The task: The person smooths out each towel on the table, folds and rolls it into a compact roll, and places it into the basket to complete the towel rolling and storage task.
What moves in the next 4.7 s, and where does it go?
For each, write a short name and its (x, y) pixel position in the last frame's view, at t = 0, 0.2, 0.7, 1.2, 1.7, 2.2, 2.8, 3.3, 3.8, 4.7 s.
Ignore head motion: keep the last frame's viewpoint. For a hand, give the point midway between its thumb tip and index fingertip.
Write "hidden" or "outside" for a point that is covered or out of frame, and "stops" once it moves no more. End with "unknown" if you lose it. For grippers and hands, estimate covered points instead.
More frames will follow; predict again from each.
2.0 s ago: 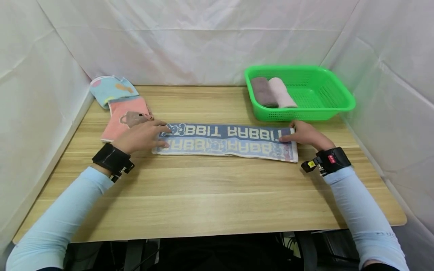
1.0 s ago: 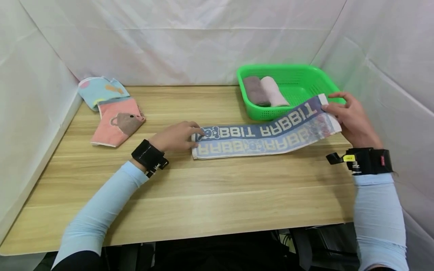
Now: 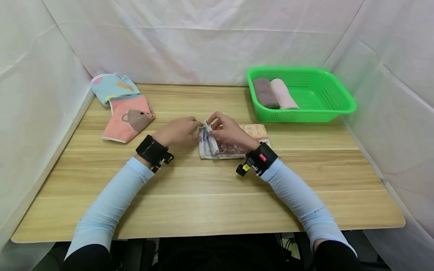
towel with RABBIT lettering: (235, 145) (236, 144) (232, 143) (217, 133) (223, 118) (222, 117) (221, 119) (221, 120) (221, 119) (217, 119)
left hand: (202, 132) (202, 126) (205, 142) (192, 133) (213, 139) (216, 140) (214, 138) (215, 134) (212, 139) (216, 132)
right hand: (208, 129) (206, 134) (224, 131) (231, 137) (222, 131) (227, 145) (229, 137) (230, 136) (229, 138) (228, 132)

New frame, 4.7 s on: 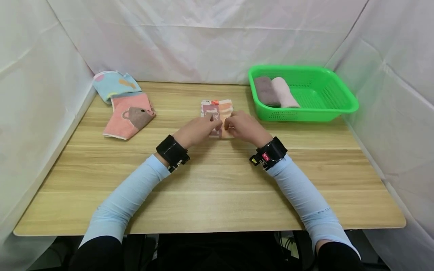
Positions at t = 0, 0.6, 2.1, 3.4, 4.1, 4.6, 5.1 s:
towel with RABBIT lettering: (218, 117) (219, 119) (223, 130) (224, 130) (224, 131) (222, 132) (225, 136)
right hand: (228, 131) (229, 135) (227, 133) (228, 129) (226, 134) (225, 135) (227, 140)

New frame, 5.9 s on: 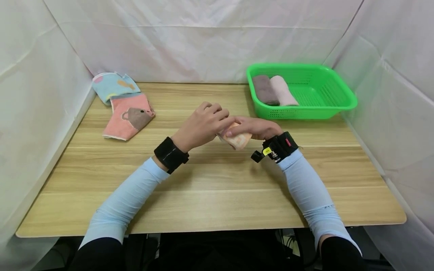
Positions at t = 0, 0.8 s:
towel with RABBIT lettering: (235, 136) (266, 87)
left hand: (225, 120) (223, 101)
right hand: (225, 135) (250, 95)

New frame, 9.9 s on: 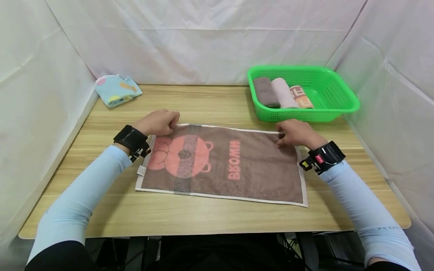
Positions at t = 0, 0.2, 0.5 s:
pink and brown bear towel: (224, 162) (224, 161) (226, 148)
left hand: (171, 127) (169, 127) (166, 116)
right hand: (279, 142) (283, 138) (292, 121)

